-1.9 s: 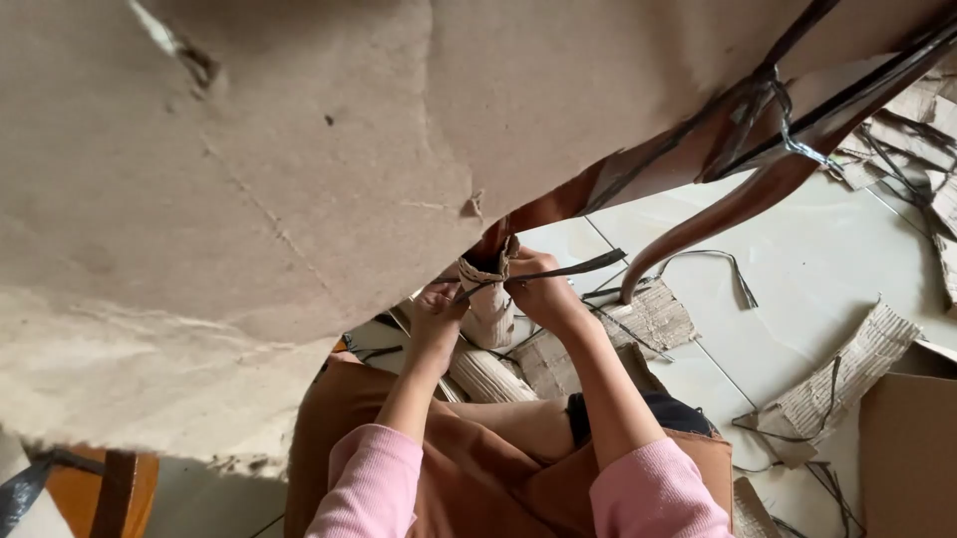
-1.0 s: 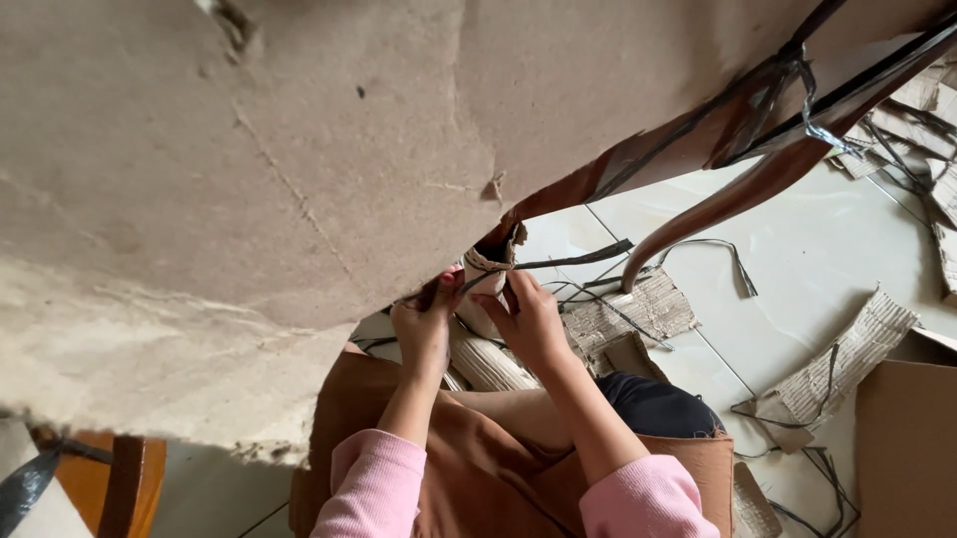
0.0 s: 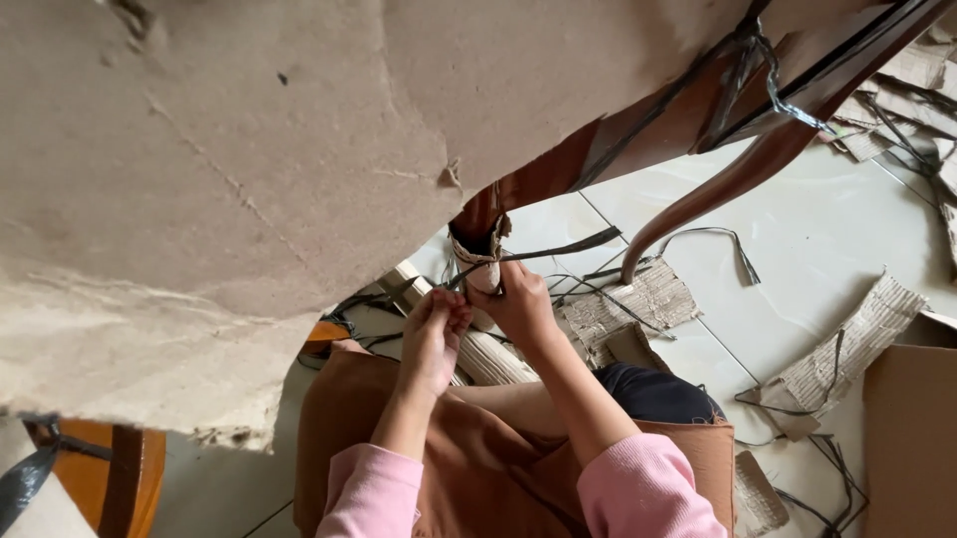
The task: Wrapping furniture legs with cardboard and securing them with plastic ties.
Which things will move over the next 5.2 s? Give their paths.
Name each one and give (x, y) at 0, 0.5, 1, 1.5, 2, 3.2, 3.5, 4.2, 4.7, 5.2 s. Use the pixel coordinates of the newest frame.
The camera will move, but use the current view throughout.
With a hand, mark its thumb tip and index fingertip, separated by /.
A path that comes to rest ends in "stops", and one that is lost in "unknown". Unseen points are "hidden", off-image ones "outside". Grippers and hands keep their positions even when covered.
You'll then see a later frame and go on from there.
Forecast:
thin black plastic tie: (453, 299) (479, 305) (492, 296) (488, 295) (494, 302) (489, 294) (493, 298) (505, 287) (486, 288) (493, 282)
left hand: (437, 287)/(453, 301) (481, 288)/(487, 299) (486, 283)/(499, 298) (484, 285)/(496, 303) (503, 287)/(510, 295) (494, 307)/(500, 313) (505, 318)/(515, 329) (489, 295)/(497, 319) (460, 293)/(472, 316) (454, 300)/(466, 321)
right hand: (464, 285)/(495, 282) (498, 277)/(500, 265) (491, 269)/(505, 264) (493, 276)/(485, 279) (504, 324)/(491, 306) (485, 289)/(490, 288) (499, 293)/(489, 288) (542, 273)/(536, 291) (515, 278)/(520, 290) (509, 294)/(506, 304)

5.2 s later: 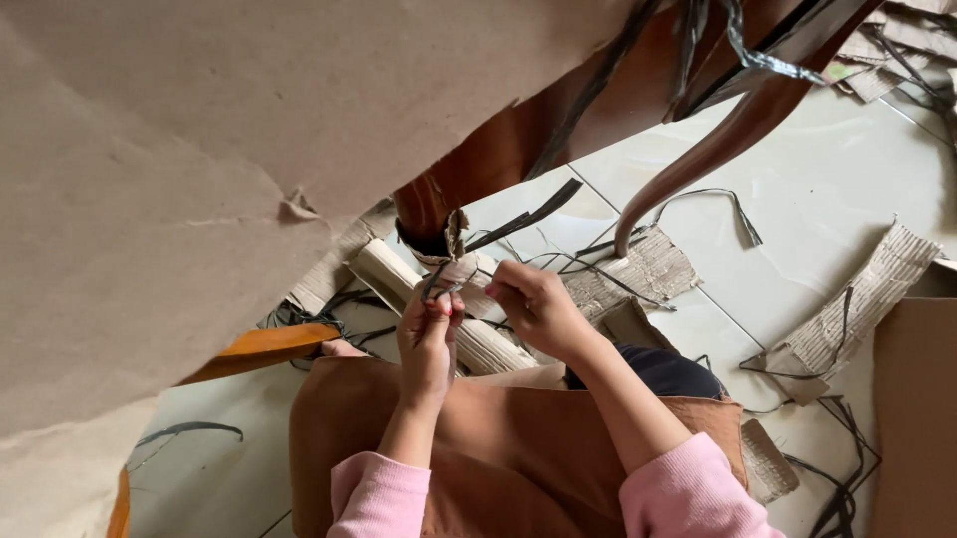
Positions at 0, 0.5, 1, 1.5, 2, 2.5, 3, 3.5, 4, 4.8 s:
thin black plastic tie: (476, 275) (475, 279) (475, 277) (484, 286) (485, 301) (489, 305) (483, 291) (481, 287) (477, 282) (486, 282)
left hand: (435, 298)/(450, 319) (434, 303)/(433, 321) (431, 278)/(463, 291) (487, 287)/(481, 282) (485, 287)/(484, 285) (492, 286)/(491, 285) (479, 280)/(481, 284) (479, 287)/(474, 294) (483, 286)/(481, 291) (480, 289)/(484, 275)
right hand: (493, 287)/(491, 298) (497, 276)/(501, 281) (491, 270)/(500, 277) (493, 306)/(496, 308) (472, 344)/(480, 346) (519, 279)/(518, 283) (486, 302)/(490, 289) (487, 295)/(488, 289) (488, 294)/(479, 280) (487, 284)/(489, 271)

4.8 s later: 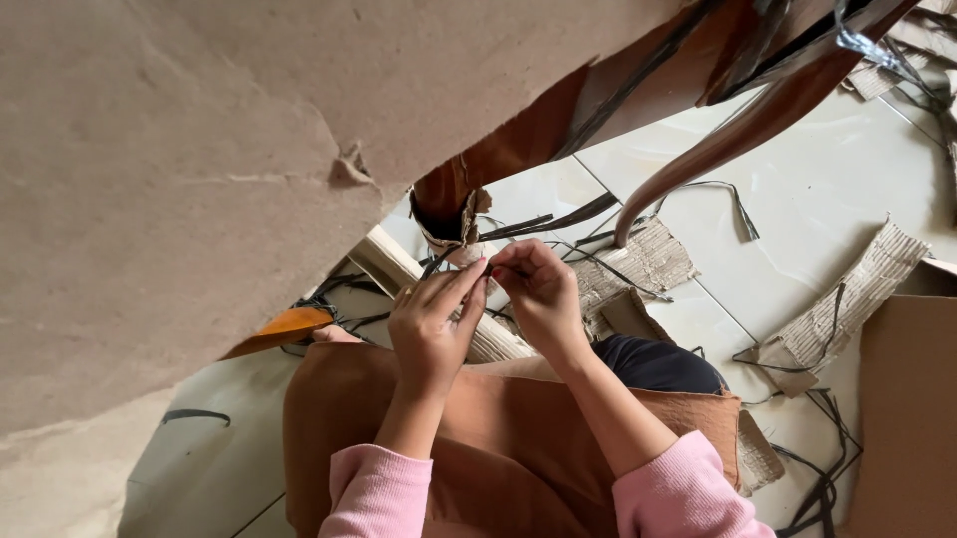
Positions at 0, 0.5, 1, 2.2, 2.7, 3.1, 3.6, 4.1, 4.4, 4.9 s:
thin black plastic tie: (489, 269) (481, 265) (477, 262) (465, 350) (447, 348) (458, 334) (479, 308) (519, 304) (555, 257) (561, 260)
left hand: (483, 276)/(488, 262) (468, 277)/(473, 271) (455, 279)/(455, 274) (494, 383)/(485, 379) (495, 386)/(489, 385) (466, 362)/(468, 353) (490, 321)/(492, 315) (473, 321)/(463, 298) (482, 288)/(463, 269) (485, 299)/(465, 289)
right hand: (490, 271)/(492, 258) (497, 259)/(493, 261) (505, 242)/(504, 243) (480, 336)/(466, 333) (442, 351)/(437, 319) (480, 332)/(464, 324) (497, 316)/(474, 282) (583, 315)/(597, 309) (584, 239)/(589, 246) (588, 246)/(581, 249)

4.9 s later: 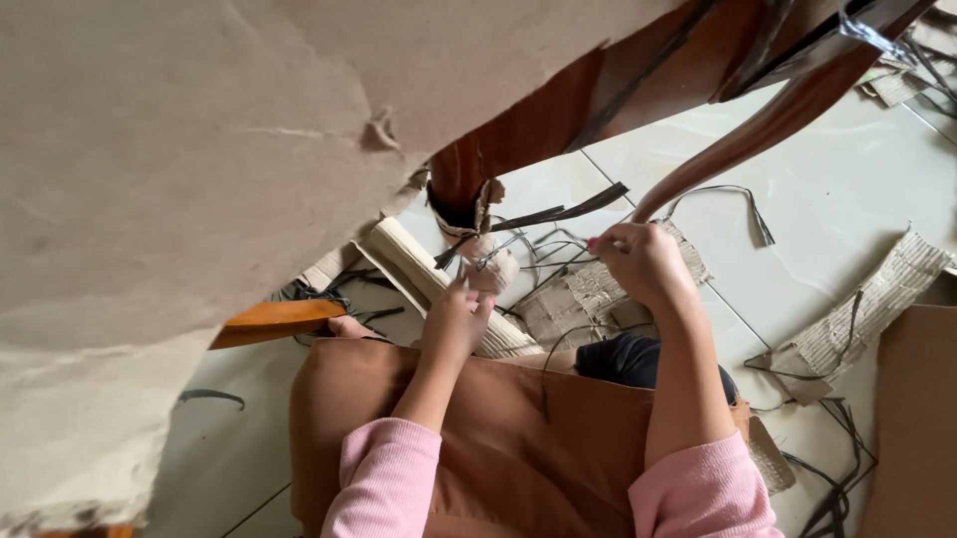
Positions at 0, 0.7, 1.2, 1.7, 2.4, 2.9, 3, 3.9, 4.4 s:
thin black plastic tie: (571, 263) (494, 276) (485, 297) (482, 307) (495, 310) (502, 313) (499, 315) (482, 320) (495, 300)
left hand: (493, 300)/(473, 289) (464, 280)/(469, 287) (467, 269)/(471, 269) (465, 263)/(447, 257) (483, 299)/(492, 297) (496, 312)/(508, 313) (501, 316)/(510, 319) (480, 282)/(471, 289) (483, 288)/(477, 289)
right hand: (599, 250)/(593, 253) (502, 254)/(504, 251) (488, 281)/(475, 273) (459, 291)/(461, 279) (499, 284)/(497, 270) (503, 293)/(498, 287) (496, 296)/(495, 292) (500, 329)/(493, 330) (531, 297)/(517, 282)

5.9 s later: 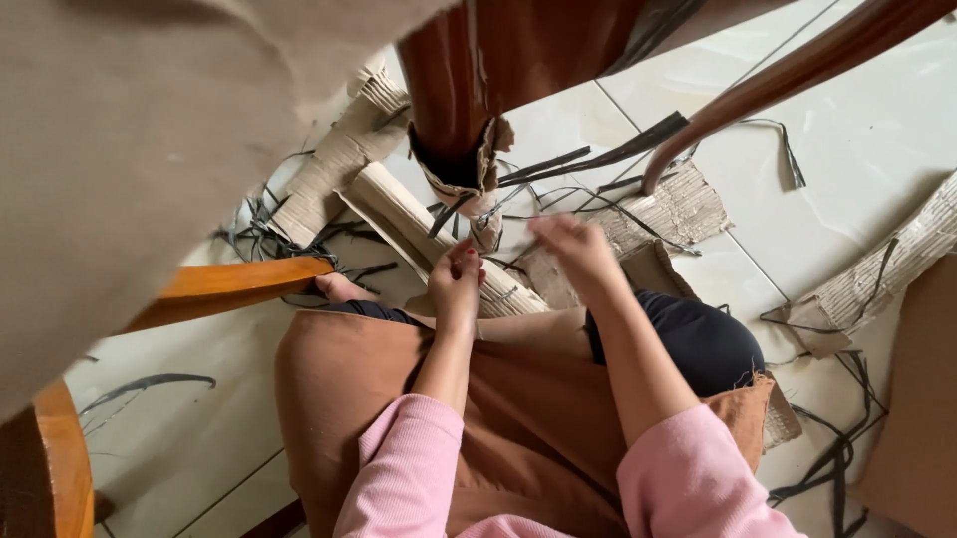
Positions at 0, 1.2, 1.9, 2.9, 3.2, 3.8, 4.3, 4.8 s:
thin black plastic tie: (490, 257) (523, 231) (521, 238) (513, 251) (510, 247) (502, 248) (501, 251) (514, 248)
left hand: (471, 251)/(471, 244) (459, 236)/(463, 254) (494, 247)/(481, 243) (489, 249)/(481, 250) (491, 251)/(481, 248) (485, 249)/(480, 247) (480, 254)/(479, 251) (490, 255)/(488, 249)
right hand: (532, 225)/(527, 236) (512, 243)/(542, 243) (510, 260)/(513, 263) (502, 270)/(500, 254) (509, 252)/(507, 251) (488, 247)/(492, 238) (486, 246)/(488, 245) (489, 239)/(496, 243)

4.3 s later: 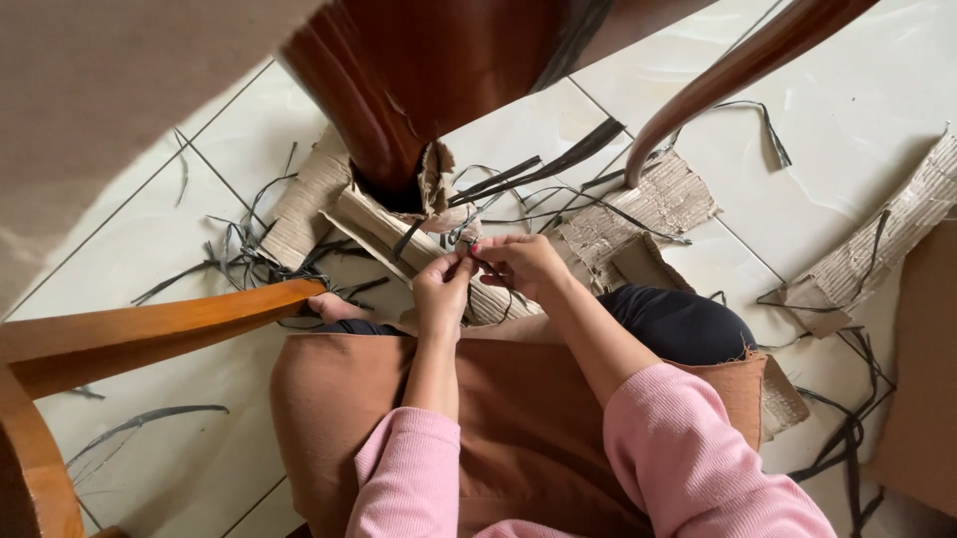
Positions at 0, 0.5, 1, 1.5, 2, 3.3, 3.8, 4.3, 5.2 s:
thin black plastic tie: (474, 262) (486, 258) (490, 263) (498, 259) (494, 258) (470, 253) (470, 253) (470, 253) hidden
curled corrugated cardboard strip: (425, 262) (425, 262) (425, 262) (425, 262) (425, 262) (432, 263) (413, 305) (573, 287) hidden
left hand: (470, 258)/(470, 256) (478, 260)/(477, 254) (467, 247)/(476, 255) (475, 250)/(484, 257) (466, 253)/(470, 251) (442, 253)/(420, 243) (392, 265)/(380, 254) (412, 273)/(398, 249) (504, 344)/(500, 349)
right hand: (475, 250)/(479, 248) (479, 242)/(487, 245) (475, 248)/(487, 241) (500, 246)/(492, 239) (503, 273)/(510, 276) (489, 309)/(512, 287) (512, 284)/(510, 273) (631, 267)/(631, 216) (441, 269)/(410, 247)

